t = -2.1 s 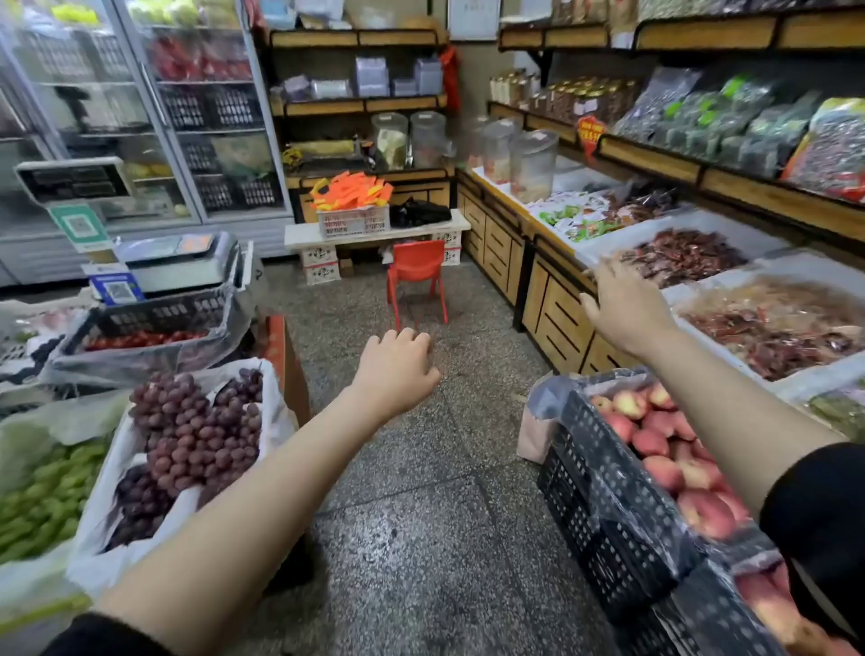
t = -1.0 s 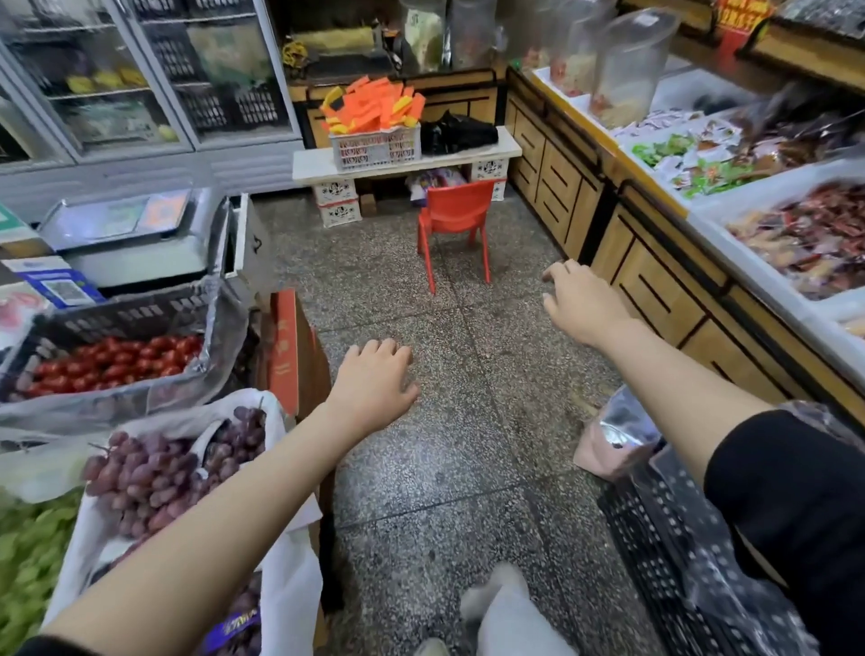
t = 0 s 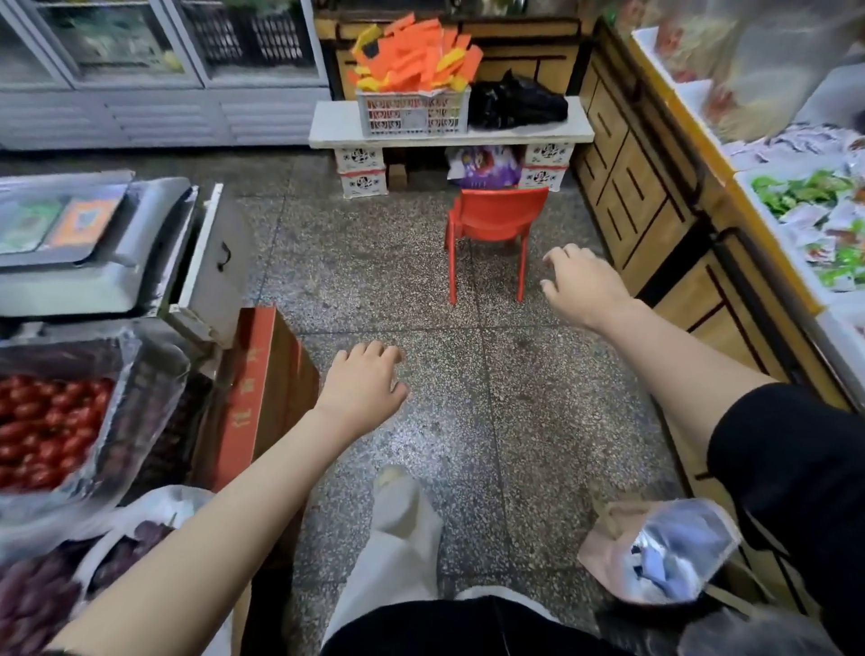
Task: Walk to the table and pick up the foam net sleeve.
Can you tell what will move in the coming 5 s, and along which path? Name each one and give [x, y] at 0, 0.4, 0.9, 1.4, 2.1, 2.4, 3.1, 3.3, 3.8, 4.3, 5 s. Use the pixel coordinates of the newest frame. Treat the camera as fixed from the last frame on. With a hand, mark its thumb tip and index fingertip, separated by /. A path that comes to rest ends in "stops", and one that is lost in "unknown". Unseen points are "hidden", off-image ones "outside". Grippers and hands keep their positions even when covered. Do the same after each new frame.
left hand: [407, 375]/[400, 350] [365, 255]/[359, 244] [363, 186]/[359, 181] [392, 111]/[386, 110] [359, 64]/[356, 65] [352, 49]/[351, 51] [368, 13]/[366, 15] [374, 12]/[372, 15] [372, 2]/[373, 3] [378, 11]/[380, 13] [390, 47]/[390, 44]
right hand: [545, 275]/[549, 256] [486, 195]/[496, 184] [462, 140]/[468, 132] [476, 75]/[481, 71] [431, 29]/[437, 28] [426, 20]/[432, 20] outside outside outside [423, 9]/[427, 9] [424, 36]/[421, 21]

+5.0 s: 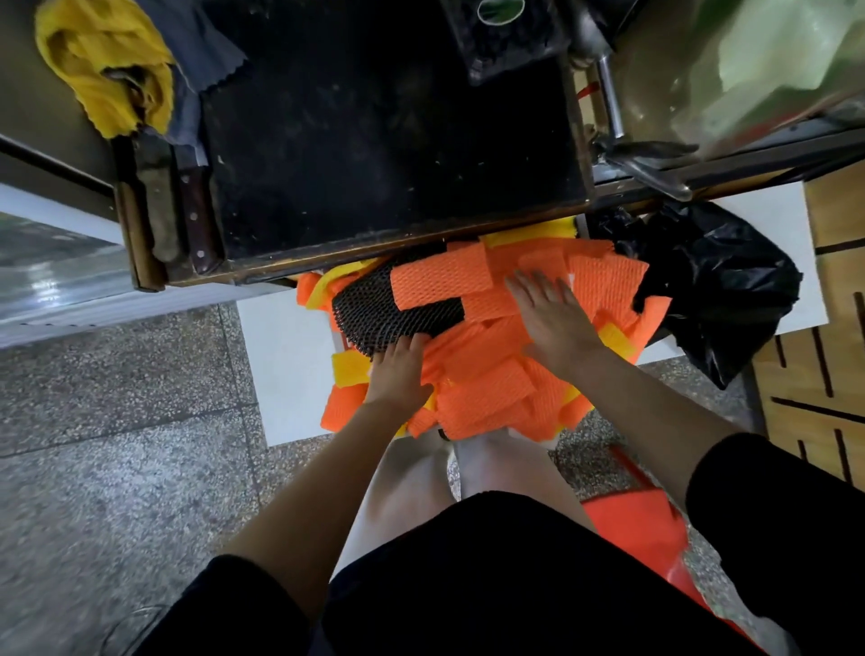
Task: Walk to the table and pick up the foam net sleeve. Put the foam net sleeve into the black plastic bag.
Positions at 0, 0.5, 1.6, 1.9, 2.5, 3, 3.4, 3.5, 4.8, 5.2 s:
black plastic bag: [716, 281] [716, 281] [716, 281] [716, 281] [716, 281] [716, 281] [716, 281] [716, 281] [672, 298] [652, 300]
bunch of orange foam net sleeves: [489, 325] [476, 315] [526, 374] [592, 373] [752, 335] [778, 350] [801, 388] [829, 403] [832, 271] [766, 261]
left hand: [432, 381]/[423, 334] [414, 364]/[397, 330] [465, 360]/[453, 352] [560, 377]/[564, 367] [572, 315]/[514, 299] [572, 303]/[550, 298] [753, 373]/[749, 365] [793, 383]/[797, 386] [698, 258]/[669, 242] [694, 224]/[688, 222]
right hand: [528, 339]/[513, 269] [533, 309]/[532, 293] [554, 413]/[583, 374] [564, 395]/[606, 351] [729, 349]/[759, 303] [757, 364]/[787, 319] [781, 387]/[828, 367] [791, 404]/[830, 384] [821, 283]/[849, 258] [761, 269]/[784, 246]

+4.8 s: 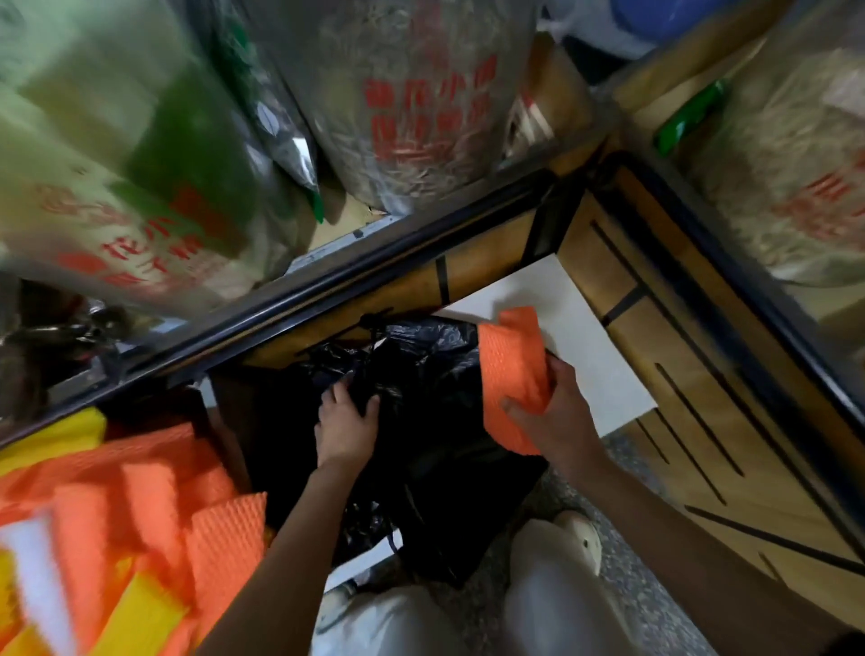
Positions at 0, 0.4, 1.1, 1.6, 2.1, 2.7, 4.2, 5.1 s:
black plastic bag: [426, 433] [420, 436] [469, 526] [485, 591] [471, 480] [481, 481] [487, 506] [442, 468]
bunch of orange foam net sleeves: [514, 376] [471, 361] [533, 454] [581, 555] [564, 472] [615, 413] [485, 462] [485, 462]
left hand: [375, 394]/[348, 380] [375, 349]/[373, 348] [478, 532]/[488, 530] outside/[538, 649] [441, 532]/[387, 475] [414, 480]/[421, 484] [410, 503]/[422, 511] [322, 385]/[324, 402]
right hand: [501, 397]/[538, 349] [457, 388]/[488, 347] [569, 551]/[520, 517] outside/[573, 644] [548, 561]/[581, 500] [600, 487]/[660, 436] [561, 504]/[611, 446] [535, 329]/[549, 323]

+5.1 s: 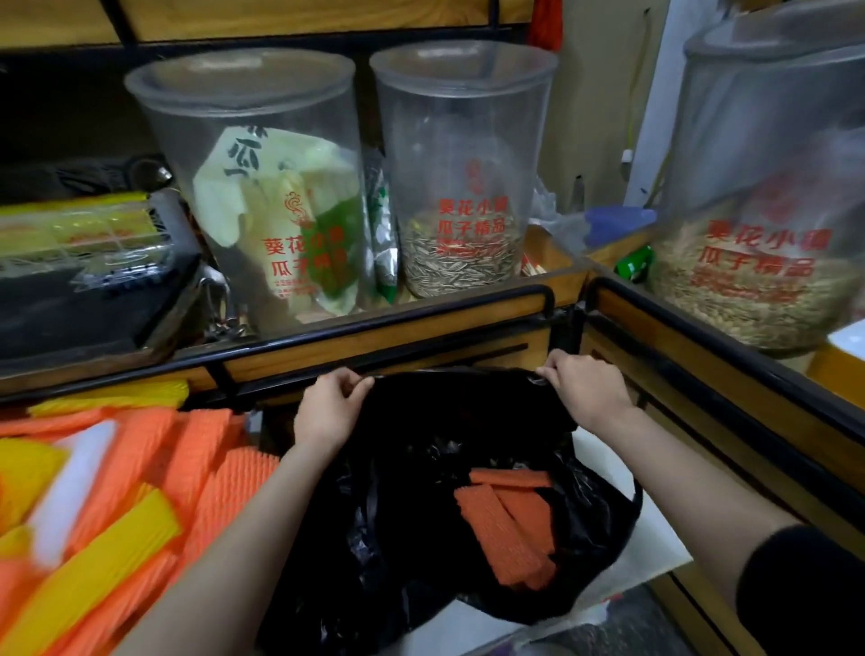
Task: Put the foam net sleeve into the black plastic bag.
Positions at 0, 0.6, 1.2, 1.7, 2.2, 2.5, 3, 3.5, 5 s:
black plastic bag: [453, 494] [421, 540] outside stops
bunch of orange and yellow foam net sleeves: [169, 534] [169, 534] [169, 534] [174, 548] [160, 541] [219, 549] [281, 582] outside [448, 561]
left hand: [369, 373]/[365, 390] [347, 397]/[339, 374] [88, 643]/[40, 563] [71, 621]/[43, 575] outside [74, 630]/[52, 641] outside/[269, 630] outside [407, 568]/[402, 537]
right hand: [539, 358]/[552, 366] [490, 386]/[516, 365] [191, 542]/[246, 461] [202, 533]/[257, 484] [240, 532]/[283, 480] [252, 554]/[294, 501] outside/[322, 539] outside [439, 577]/[439, 528]

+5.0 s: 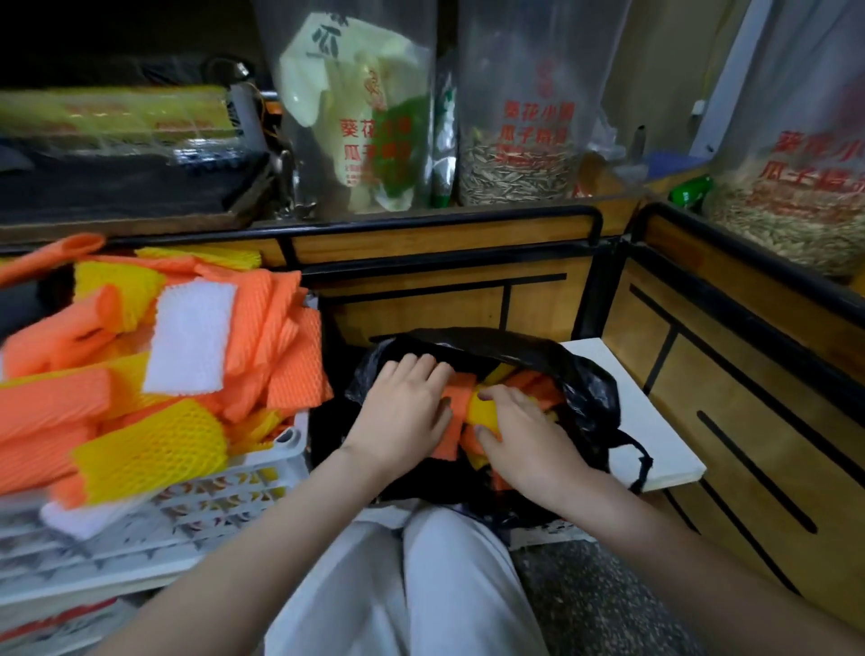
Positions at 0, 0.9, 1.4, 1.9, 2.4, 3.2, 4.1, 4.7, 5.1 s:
bunch of orange, yellow and white foam net sleeves: [257, 338] [227, 361] [183, 312] [261, 326] [434, 353] [493, 408] [469, 383] [444, 427] [444, 427]
white foam net sleeve: [189, 337] [189, 337] [189, 337] [189, 337] [189, 337] [189, 337] [189, 337] [189, 337] [238, 316]
left hand: [449, 399]/[443, 384] [153, 454]/[147, 411] [81, 325]/[60, 297] [244, 335]/[227, 306] [441, 377]/[407, 321] [496, 424]/[468, 384] [473, 398]/[466, 352] [208, 363]/[196, 329] [232, 344]/[218, 343]
right hand: [473, 414]/[476, 381] [237, 346]/[288, 347] [239, 338]/[242, 335] [271, 338]/[284, 310] [445, 383]/[462, 326] [497, 439]/[503, 413] [471, 413]/[479, 371] [337, 371]/[342, 334] [302, 375]/[335, 362]

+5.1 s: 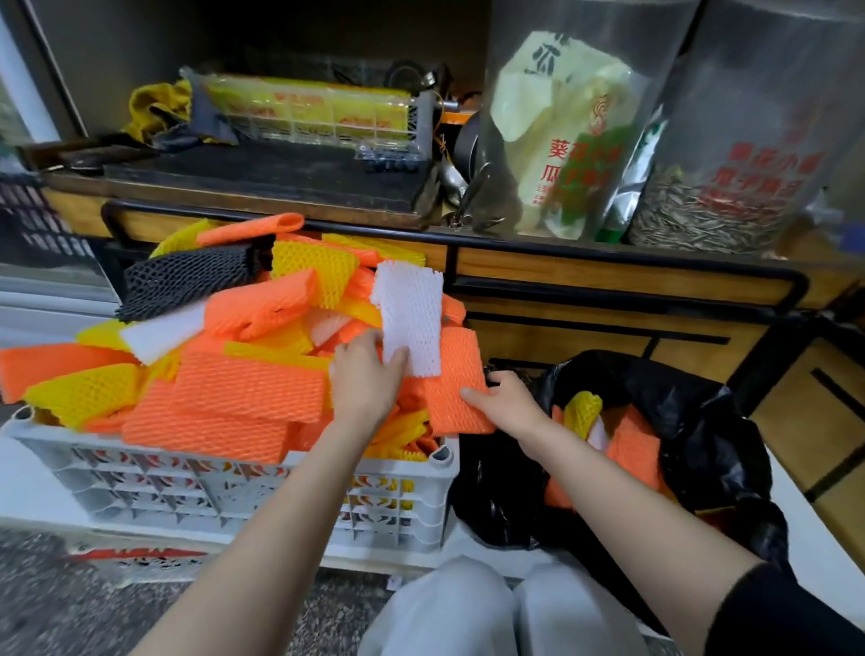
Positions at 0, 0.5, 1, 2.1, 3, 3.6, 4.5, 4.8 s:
black plastic bag: [635, 453] [635, 453] [635, 453] [635, 453] [635, 453] [656, 477] [660, 479] [738, 485]
white foam net sleeve: [408, 317] [434, 300] [528, 352] [663, 481] [595, 437] [584, 453] stops
orange foam net sleeve: [457, 381] [516, 379] [590, 403] [715, 533] [647, 464] [666, 461] stops
left hand: [402, 344]/[383, 339] [409, 340]/[408, 321] [537, 391]/[532, 377] [696, 519]/[655, 486] [618, 470]/[609, 450] [678, 491]/[680, 457] [663, 502]/[661, 463] [659, 501]/[661, 463]
right hand: [456, 390]/[481, 382] [517, 383]/[528, 368] [602, 412]/[586, 400] [701, 533]/[704, 501] [663, 476]/[664, 446] [733, 466]/[727, 438] [724, 535]/[715, 518] [847, 452]/[839, 456]

